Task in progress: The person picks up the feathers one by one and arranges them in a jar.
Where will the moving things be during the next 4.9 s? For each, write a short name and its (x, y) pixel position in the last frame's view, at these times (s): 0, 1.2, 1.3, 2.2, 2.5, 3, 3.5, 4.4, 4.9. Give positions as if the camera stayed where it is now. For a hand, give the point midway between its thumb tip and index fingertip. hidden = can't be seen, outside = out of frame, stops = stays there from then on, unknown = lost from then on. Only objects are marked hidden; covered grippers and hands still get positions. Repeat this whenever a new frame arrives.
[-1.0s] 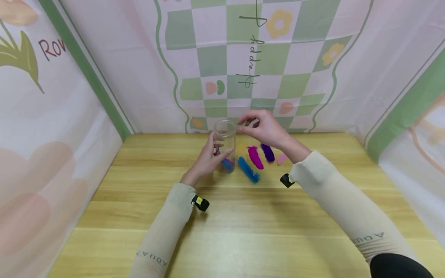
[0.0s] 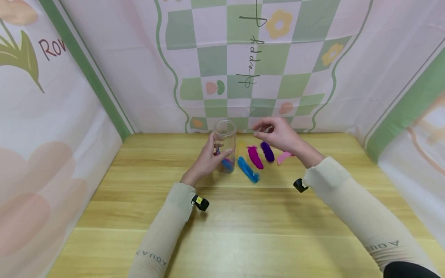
right hand: (263, 132) (273, 140) (273, 141) (280, 144) (283, 147) (288, 151) (296, 151) (303, 151) (305, 149)

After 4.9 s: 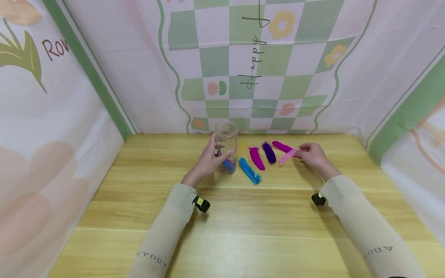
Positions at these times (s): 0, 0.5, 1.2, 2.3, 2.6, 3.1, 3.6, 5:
right hand: (307, 150) (301, 150) (294, 154) (297, 154) (298, 153) (298, 151) (298, 151) (298, 146)

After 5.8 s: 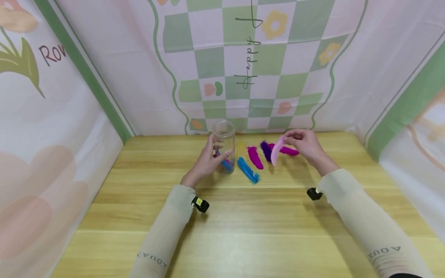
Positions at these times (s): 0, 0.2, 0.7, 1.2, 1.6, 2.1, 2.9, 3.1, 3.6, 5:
light pink feather: (276, 151) (275, 150) (275, 147) (274, 145) (274, 144) (273, 143) (272, 139) (272, 139) (272, 138) (270, 134)
right hand: (293, 138) (292, 137) (293, 134) (292, 132) (292, 132) (292, 130) (292, 127) (292, 127) (291, 126) (289, 119)

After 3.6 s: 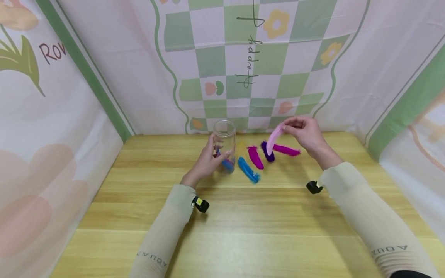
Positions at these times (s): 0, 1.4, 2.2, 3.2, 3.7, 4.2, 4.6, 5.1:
light pink feather: (273, 137) (271, 133) (267, 127) (261, 117) (259, 115) (255, 112) (250, 110) (244, 108)
right hand: (292, 125) (290, 119) (286, 113) (281, 103) (278, 101) (275, 98) (270, 96) (264, 96)

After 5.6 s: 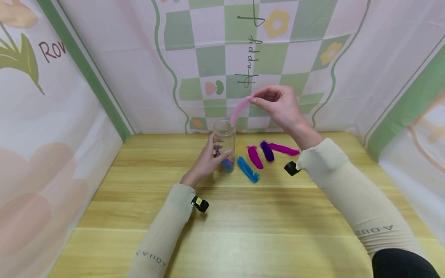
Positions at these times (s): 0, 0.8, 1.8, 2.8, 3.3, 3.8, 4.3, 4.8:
light pink feather: (238, 110) (237, 112) (233, 116) (231, 123) (230, 126) (226, 130) (227, 132) (229, 133)
right hand: (260, 98) (256, 101) (249, 103) (244, 111) (242, 115) (237, 118) (236, 120) (237, 122)

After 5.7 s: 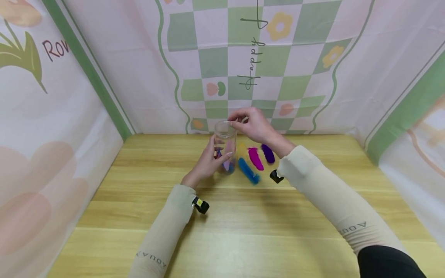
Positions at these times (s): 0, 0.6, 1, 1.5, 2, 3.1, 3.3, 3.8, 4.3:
right hand: (238, 123) (247, 123) (253, 124) (262, 128) (267, 129) (281, 138) (283, 139) (290, 141) (297, 144)

